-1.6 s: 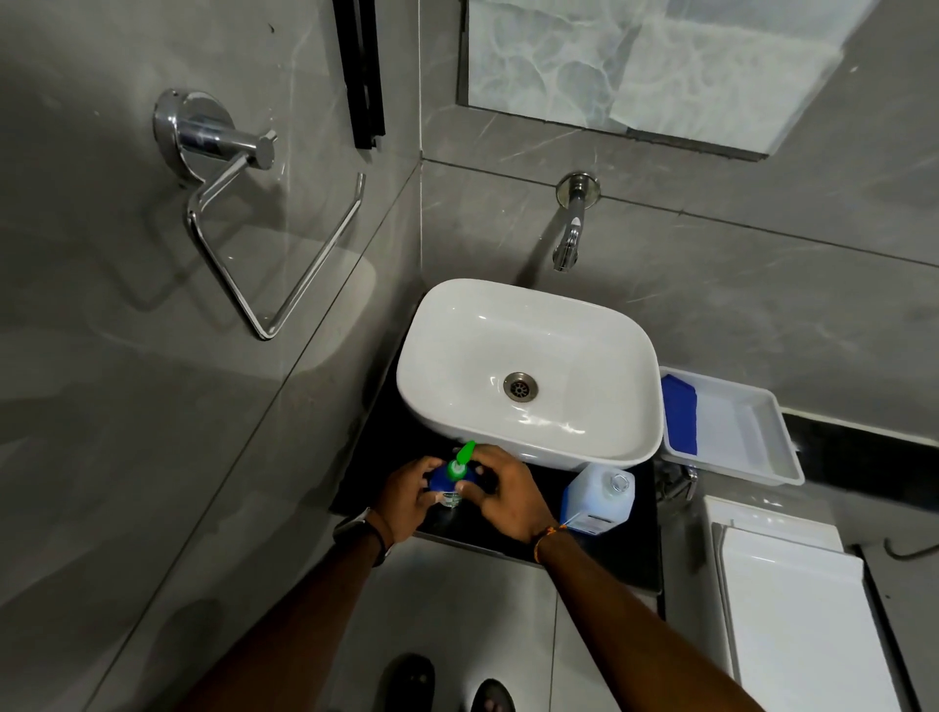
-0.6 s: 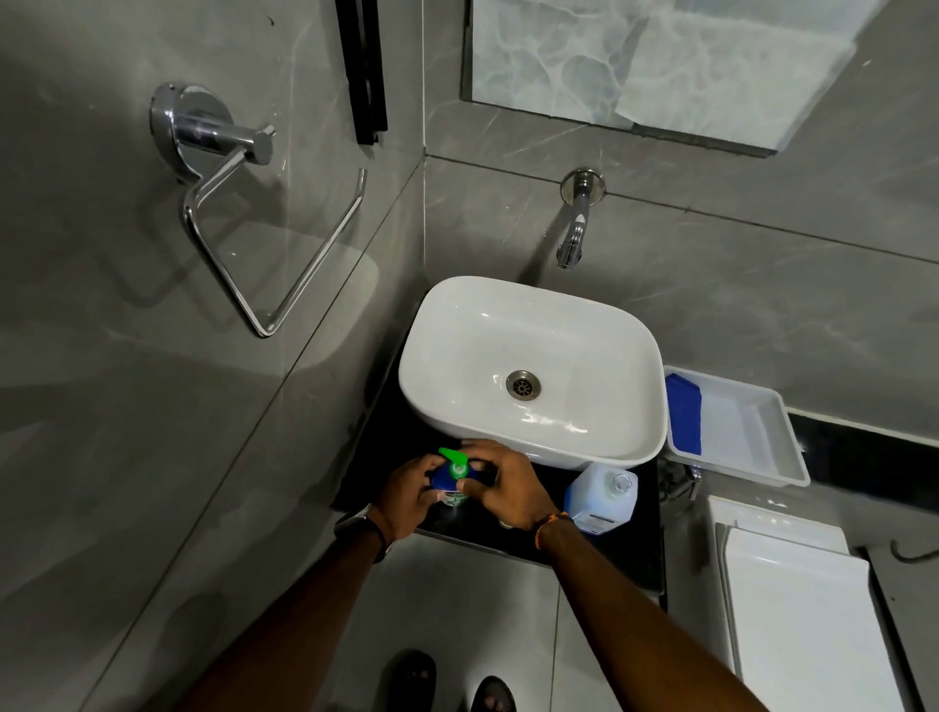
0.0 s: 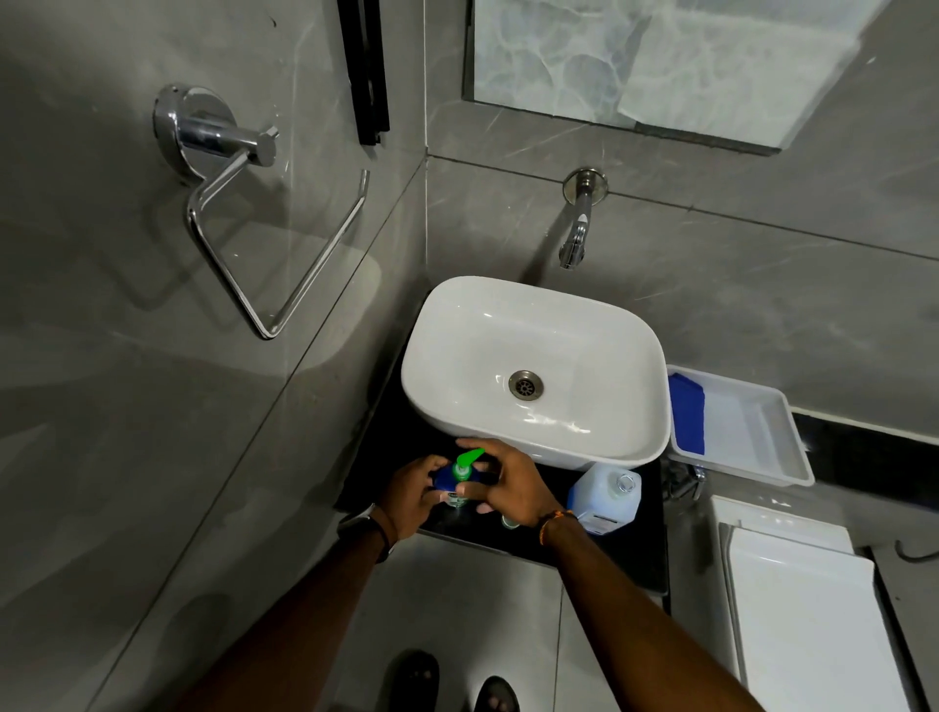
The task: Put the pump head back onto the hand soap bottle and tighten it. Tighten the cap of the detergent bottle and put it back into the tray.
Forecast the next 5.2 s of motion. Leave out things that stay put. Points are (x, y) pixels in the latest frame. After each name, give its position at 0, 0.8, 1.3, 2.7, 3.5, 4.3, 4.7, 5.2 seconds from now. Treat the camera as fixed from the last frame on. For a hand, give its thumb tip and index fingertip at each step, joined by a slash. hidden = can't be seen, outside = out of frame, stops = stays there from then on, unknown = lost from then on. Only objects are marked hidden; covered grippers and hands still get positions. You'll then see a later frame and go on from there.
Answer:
blue hand soap bottle: (452, 483) (451, 485) (450, 485) (428, 478) (370, 449) (371, 441) stops
green pump head: (467, 462) (462, 467) (458, 468) (429, 453) (367, 429) (368, 421) stops
left hand: (438, 494)/(442, 464) (438, 495)/(442, 465) (440, 495)/(444, 468) (433, 468)/(422, 460) (368, 456)/(358, 448) (367, 457)/(359, 453) (374, 477)/(359, 468) (505, 526)/(498, 491)
right hand: (457, 489)/(458, 454) (462, 488)/(459, 460) (455, 489)/(453, 462) (448, 451)/(423, 453) (380, 423)/(359, 416) (385, 414)/(362, 412) (402, 418)/(380, 397) (533, 566)/(540, 554)

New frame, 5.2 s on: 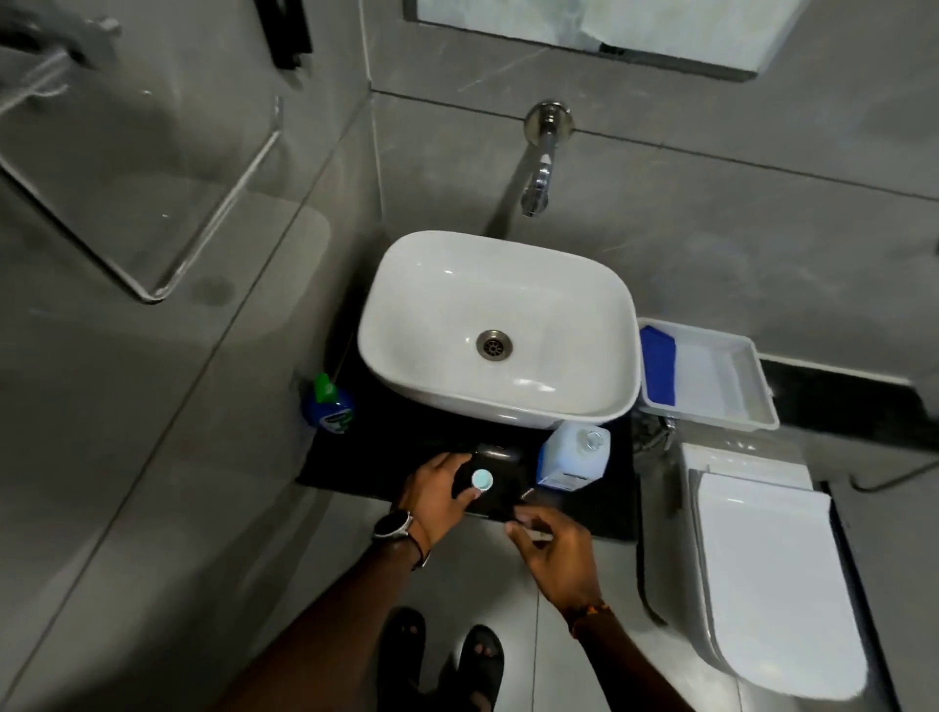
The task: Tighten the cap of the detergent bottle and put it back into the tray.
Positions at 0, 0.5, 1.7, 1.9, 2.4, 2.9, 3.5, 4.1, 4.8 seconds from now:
small white bottle cap: (481, 480) (506, 474) (597, 445) stops
left hand: (477, 490)/(468, 455) (513, 478)/(511, 462) (607, 461)/(592, 442) (587, 457)/(599, 442) (598, 451)/(598, 428) (592, 455)/(609, 431) (595, 453)/(603, 433) stops
right hand: (505, 528)/(512, 515) (572, 492)/(615, 430) (559, 480)/(582, 430) stops

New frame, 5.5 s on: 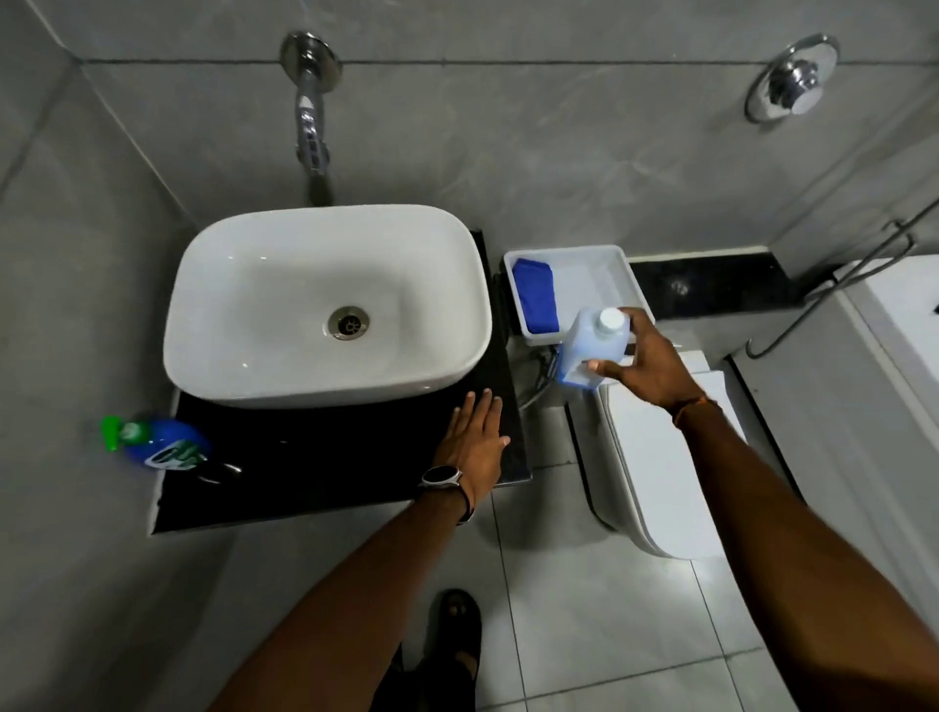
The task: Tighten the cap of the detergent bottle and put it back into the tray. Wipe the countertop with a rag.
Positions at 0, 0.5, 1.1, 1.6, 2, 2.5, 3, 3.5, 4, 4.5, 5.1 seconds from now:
pale blue detergent bottle: (591, 349) (638, 283) (615, 266) (601, 261) stops
small white bottle cap: (612, 320) (659, 256) (631, 240) (616, 235) stops
blue rag: (536, 295) (536, 295) (536, 295) (536, 295) (536, 295) (538, 295) (533, 288) (557, 280) (489, 373) (469, 402) (415, 437)
left hand: (505, 436)/(495, 396) (523, 440)/(503, 399) (522, 441)/(504, 402) (525, 433)/(506, 400) (526, 433)/(507, 400) (524, 440)/(507, 401) (524, 439)/(507, 400) (522, 439)/(505, 400) (473, 465)/(444, 423) (399, 519)/(378, 471) (330, 544)/(301, 493)
right hand: (586, 368)/(607, 322) (635, 299)/(658, 261) (618, 277)/(631, 241) (607, 270)/(615, 235) (603, 267)/(618, 228) (545, 296)/(547, 280) (529, 303)/(526, 287) (565, 278)/(563, 259) (484, 412)/(467, 380) (438, 442)/(452, 402) (431, 504)/(405, 458)

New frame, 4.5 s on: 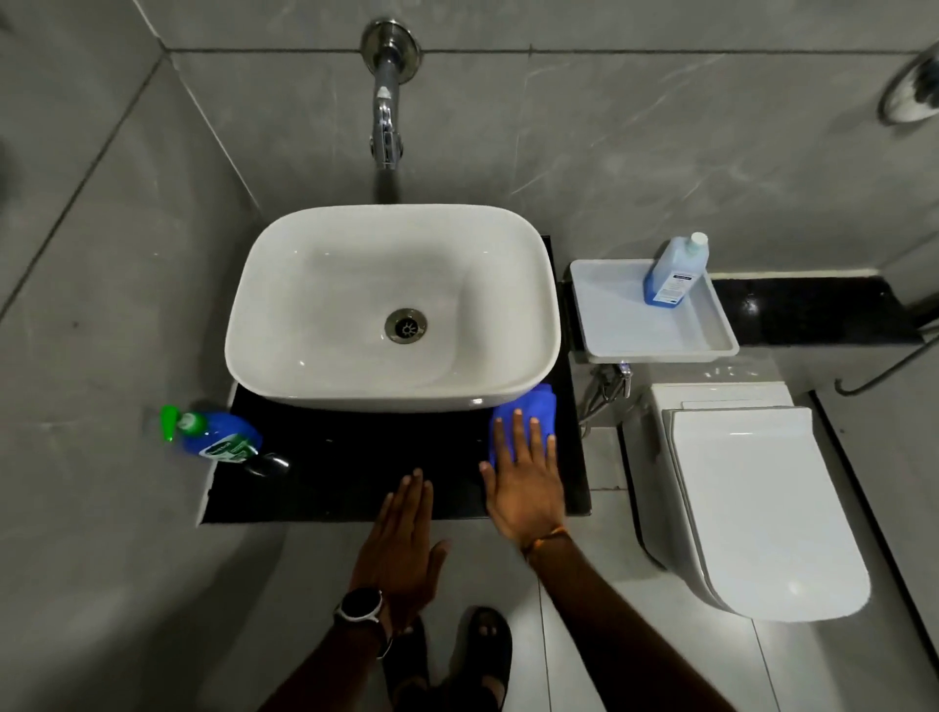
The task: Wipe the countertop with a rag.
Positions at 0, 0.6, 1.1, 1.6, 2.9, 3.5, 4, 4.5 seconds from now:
blue rag: (524, 421) (465, 453) (420, 443) (334, 451) (432, 446) (561, 427) (624, 416) (629, 304)
left hand: (441, 541)/(422, 486) (367, 559)/(342, 501) (315, 568)/(283, 511) (280, 565)/(241, 518) (359, 568)/(321, 510) (471, 552)/(440, 487) (588, 508)/(554, 449) (586, 496)/(557, 441)
right hand: (488, 462)/(506, 420) (476, 529)/(452, 476) (418, 505)/(401, 455) (342, 514)/(307, 471) (453, 517)/(418, 463) (574, 499)/(551, 442) (644, 458)/(629, 404) (642, 320)/(640, 287)

